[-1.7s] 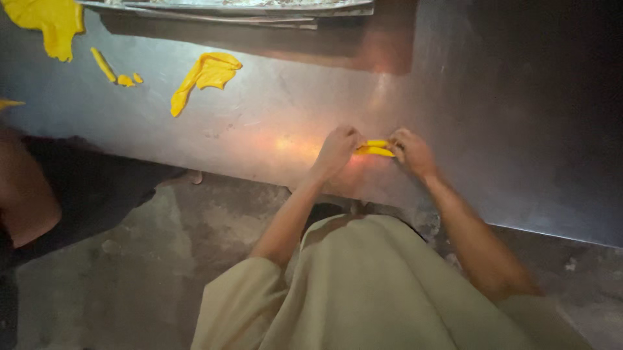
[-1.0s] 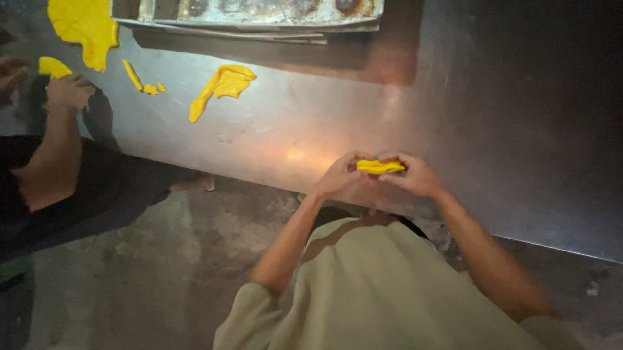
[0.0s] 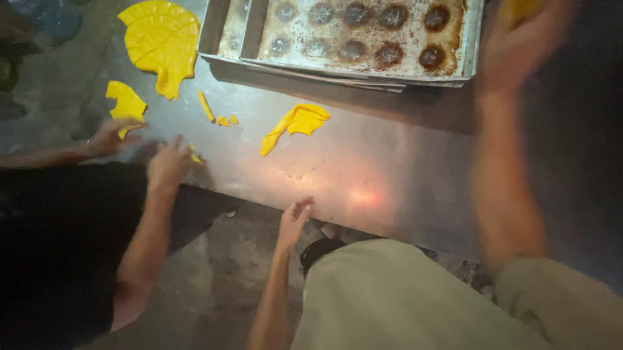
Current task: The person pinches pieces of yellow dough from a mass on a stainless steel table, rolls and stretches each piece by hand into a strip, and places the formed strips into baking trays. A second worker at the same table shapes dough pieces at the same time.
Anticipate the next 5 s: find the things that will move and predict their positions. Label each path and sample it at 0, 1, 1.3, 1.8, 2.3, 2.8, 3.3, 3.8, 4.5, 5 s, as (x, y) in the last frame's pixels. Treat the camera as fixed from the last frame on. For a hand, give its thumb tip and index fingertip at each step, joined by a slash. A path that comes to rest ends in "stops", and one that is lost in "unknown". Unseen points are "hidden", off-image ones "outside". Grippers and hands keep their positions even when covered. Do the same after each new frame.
pair of rolled yellow dough strips: (521, 10) (438, 64) stops
long ragged yellow dough sheet: (298, 120) (298, 120) (295, 122) (296, 126) (366, 146) (442, 168) (472, 159) (489, 156) (509, 159) (507, 158)
left hand: (308, 207)/(310, 199) (323, 217)/(324, 209) (308, 218)/(309, 211) (300, 169)/(295, 156) (345, 158)/(344, 143) (399, 160)/(402, 155) (426, 176)/(422, 164) (426, 156)/(430, 147) (430, 172)/(440, 160) (424, 170)/(443, 155)
right hand: (465, 57)/(494, 30) (386, 168)/(389, 159) (319, 119)/(322, 112) (306, 112)/(308, 116) (370, 130)/(371, 130) (459, 151)/(455, 152) (495, 137)/(484, 141) (527, 140)/(514, 141) (555, 135)/(537, 140) (552, 131)/(535, 136)

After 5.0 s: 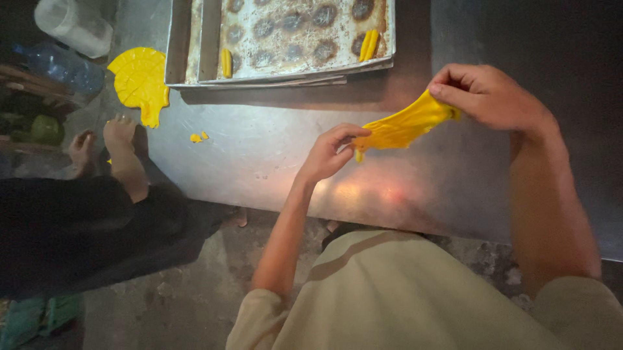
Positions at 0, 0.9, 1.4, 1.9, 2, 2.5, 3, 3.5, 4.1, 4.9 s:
long ragged yellow dough sheet: (404, 124) (380, 123) (356, 144) (346, 132) (345, 132) (341, 131) (338, 135) (343, 137) (337, 139) (353, 139)
left hand: (356, 149)/(365, 133) (329, 151)/(331, 147) (319, 175)/(321, 161) (332, 164)/(329, 154) (332, 163)/(331, 153) (327, 165)/(331, 161) (309, 179)/(315, 174) (336, 163)/(335, 169) (332, 165)/(328, 163) (396, 175)/(398, 168)
right hand: (432, 91)/(427, 99) (412, 86)/(407, 93) (381, 124)/(379, 116) (357, 160)/(354, 154) (348, 169)/(343, 163) (344, 172)/(343, 167) (338, 170)/(339, 169) (348, 175)/(349, 172) (355, 188)/(356, 189) (413, 185)/(407, 187)

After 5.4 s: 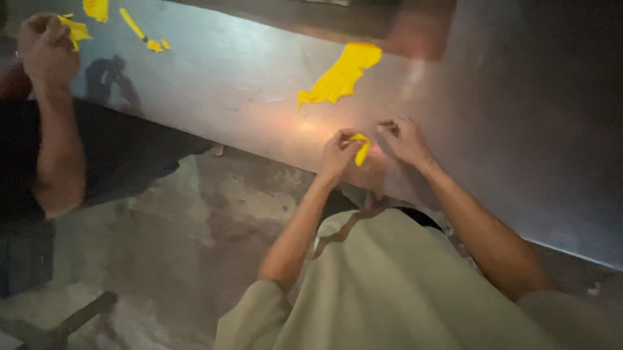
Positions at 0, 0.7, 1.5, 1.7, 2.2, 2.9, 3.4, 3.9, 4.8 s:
small narrow yellow dough scrap: (362, 149) (281, 130) stops
small flat yellow dough piece: hidden hidden (385, 145) (396, 158) (416, 140) (389, 133) (392, 139) (417, 137) (422, 113)
left hand: (359, 140)/(356, 129) (335, 112)/(340, 96) (354, 120)/(349, 100) (381, 148)/(378, 126) (411, 151)/(419, 128) (385, 124)/(384, 115) (389, 134)/(385, 132) (410, 130)/(411, 134) (373, 121)/(376, 125)
right hand: (381, 130)/(382, 122) (376, 91)/(379, 89) (391, 152)/(392, 143) (400, 161)/(398, 153) (422, 151)/(422, 131) (392, 139)/(394, 132) (396, 131)/(391, 130) (430, 121)/(424, 130) (397, 150)/(415, 124)

